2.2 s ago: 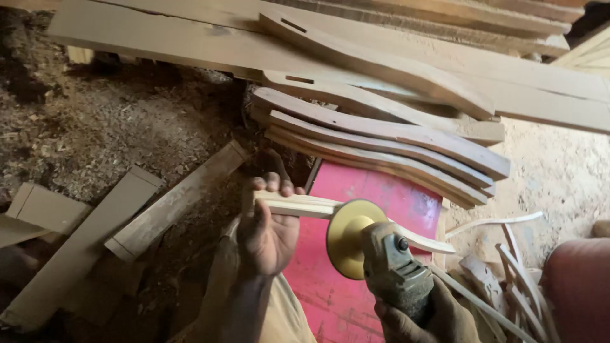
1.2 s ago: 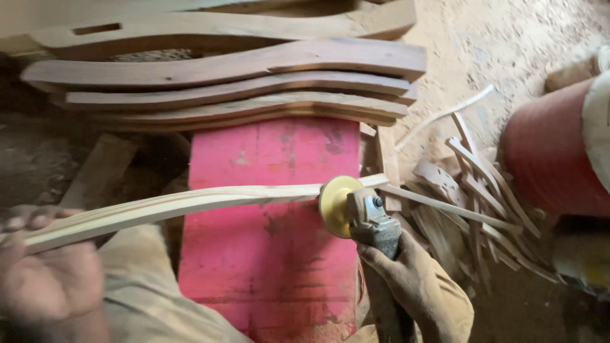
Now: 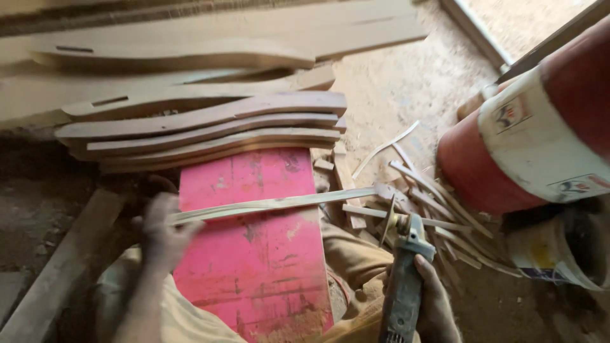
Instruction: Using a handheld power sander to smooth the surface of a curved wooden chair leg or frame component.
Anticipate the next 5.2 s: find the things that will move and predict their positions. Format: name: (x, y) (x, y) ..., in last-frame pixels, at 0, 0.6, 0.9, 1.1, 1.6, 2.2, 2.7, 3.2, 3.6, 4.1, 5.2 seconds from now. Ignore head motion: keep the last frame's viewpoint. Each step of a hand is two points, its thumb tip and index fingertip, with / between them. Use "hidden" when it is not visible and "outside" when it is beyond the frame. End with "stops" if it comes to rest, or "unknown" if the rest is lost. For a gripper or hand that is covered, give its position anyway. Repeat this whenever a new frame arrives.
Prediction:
angle grinder with sanding disc: (408, 262) (426, 286) (430, 271) (422, 267) (413, 273) (371, 279) (350, 242) (365, 247) (353, 241) (345, 242) (337, 250)
pale curved wooden slat: (272, 204) (313, 174) (428, 194) stops
tan saw-marked curved wooden slat: (224, 152) (224, 152) (224, 152) (244, 133) (232, 194) (216, 215) (212, 222) stops
left hand: (197, 226)/(176, 204) (276, 192)/(274, 189) (310, 144)/(311, 126) (257, 134)/(258, 114) (241, 196)/(249, 186) (241, 223)/(242, 205) (247, 222)/(245, 208) stops
right hand: (421, 261)/(394, 269) (441, 298)/(414, 286) (447, 291)/(417, 270) (434, 285)/(407, 268) (425, 288)/(400, 272) (368, 287)/(364, 287) (339, 254)/(355, 250) (353, 253)/(366, 256) (345, 251)/(360, 246) (341, 254)/(354, 246) (330, 262)/(348, 255)

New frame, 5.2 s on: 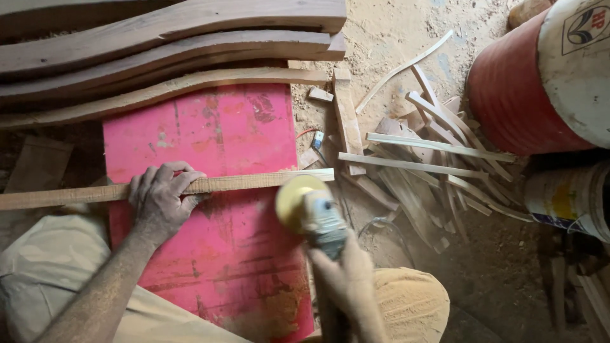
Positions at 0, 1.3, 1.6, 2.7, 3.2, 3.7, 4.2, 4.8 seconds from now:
angle grinder with sanding disc: (324, 231) (352, 233) (288, 244) (354, 237) (327, 228) (298, 239) (373, 230) (281, 235)
tan saw-marked curved wooden slat: (172, 188) (181, 193) (179, 194) (178, 194) (177, 195) (178, 193) (176, 191) (192, 191)
left hand: (208, 196)/(201, 177) (189, 207)/(195, 183) (190, 206)/(195, 183) (190, 207)/(196, 184) (189, 208)/(194, 184) (189, 205)/(195, 182) (187, 205)/(189, 178) (163, 209)/(170, 189)
right hand: (314, 248)/(337, 235) (338, 241)/(352, 233) (276, 266)/(309, 243) (337, 244)/(352, 233) (313, 248)/(336, 231) (291, 259)/(321, 241) (365, 232)/(363, 233) (268, 255)/(303, 238)

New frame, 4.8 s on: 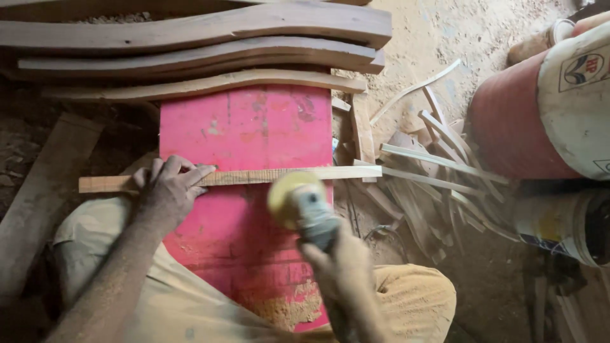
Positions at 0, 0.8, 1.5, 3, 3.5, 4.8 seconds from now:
angle grinder with sanding disc: (315, 224) (297, 222) (346, 216) (394, 219) (339, 215) (353, 210)
tan saw-marked curved wooden slat: (232, 177) (228, 180) (228, 179) (237, 175) (243, 178) (246, 180)
left hand: (204, 191)/(213, 173) (202, 193)/(212, 174) (203, 193)/(213, 175) (211, 196)/(215, 170) (174, 194)/(192, 176) (173, 196)/(194, 178)
right hand: (305, 240)/(334, 229) (288, 241)/(318, 226) (333, 231)/(350, 221) (385, 221)/(384, 219) (324, 232)/(354, 225) (332, 223)/(363, 219)

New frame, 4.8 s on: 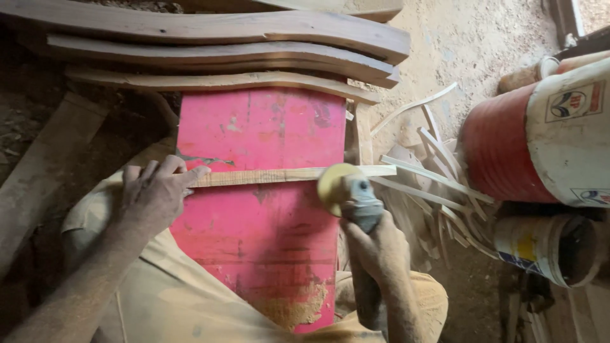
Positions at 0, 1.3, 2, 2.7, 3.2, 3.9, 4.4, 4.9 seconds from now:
angle grinder with sanding disc: (361, 212) (338, 207) (413, 215) (317, 247) (320, 206) (422, 210) (464, 322) (410, 276)
tan saw-marked curved wooden slat: (255, 176) (269, 171) (265, 177) (193, 211) (198, 196) (187, 229) (195, 275) (156, 234)
left hand: (183, 187)/(204, 171) (183, 190)/(201, 167) (184, 207)/(193, 172) (161, 226)/(148, 213) (162, 219)/(155, 213) (210, 245)/(193, 210) outside (163, 238)/(145, 205)
right hand: (342, 223)/(370, 221) (324, 226)/(353, 217) (409, 213)/(402, 215) (309, 267)/(315, 241) (306, 226)/(336, 212) (410, 216)/(405, 209) outside/(438, 316) (401, 294)/(396, 272)

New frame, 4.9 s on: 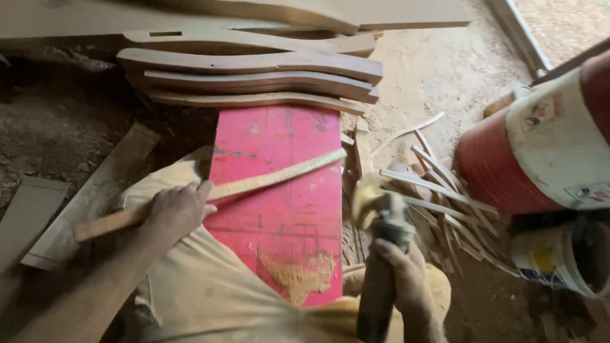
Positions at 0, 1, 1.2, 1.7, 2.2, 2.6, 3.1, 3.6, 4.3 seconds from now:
angle grinder with sanding disc: (388, 233) (363, 189) (378, 191) (360, 188) (344, 192) (374, 190) (339, 195) (351, 194) (356, 187)
tan saw-marked curved wooden slat: (217, 191) (240, 179) (238, 182) (237, 184) (238, 184) (237, 180) (232, 182) stops
left hand: (215, 211)/(205, 188) (209, 212)/(216, 188) (208, 212)/(217, 188) (209, 215)/(215, 190) (207, 216)/(213, 191) (214, 211)/(218, 186) (207, 212)/(198, 197) stops
right hand: (381, 244)/(379, 235) (352, 198)/(375, 199) (364, 198)/(385, 201) (347, 197)/(372, 198) (337, 202)/(361, 199) (361, 195)/(378, 199) (330, 208)/(353, 202) (340, 207)/(365, 204) (342, 197)/(367, 194)

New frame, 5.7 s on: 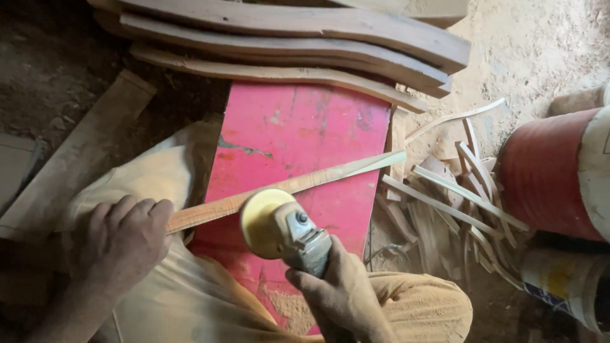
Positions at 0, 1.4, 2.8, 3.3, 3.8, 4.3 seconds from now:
angle grinder with sanding disc: (305, 250) (358, 212) (340, 217) (425, 206) (341, 232) (334, 232)
left hand: (170, 236)/(164, 215) (172, 227)/(167, 213) (168, 231)/(157, 216) (182, 223)/(172, 209) (163, 226)/(162, 217) (166, 227)/(162, 216)
right hand: (298, 273)/(316, 246) (344, 230)/(369, 214) (328, 238)/(353, 217) (408, 213)/(427, 208) (328, 251)/(342, 233) (322, 251)/(338, 227)

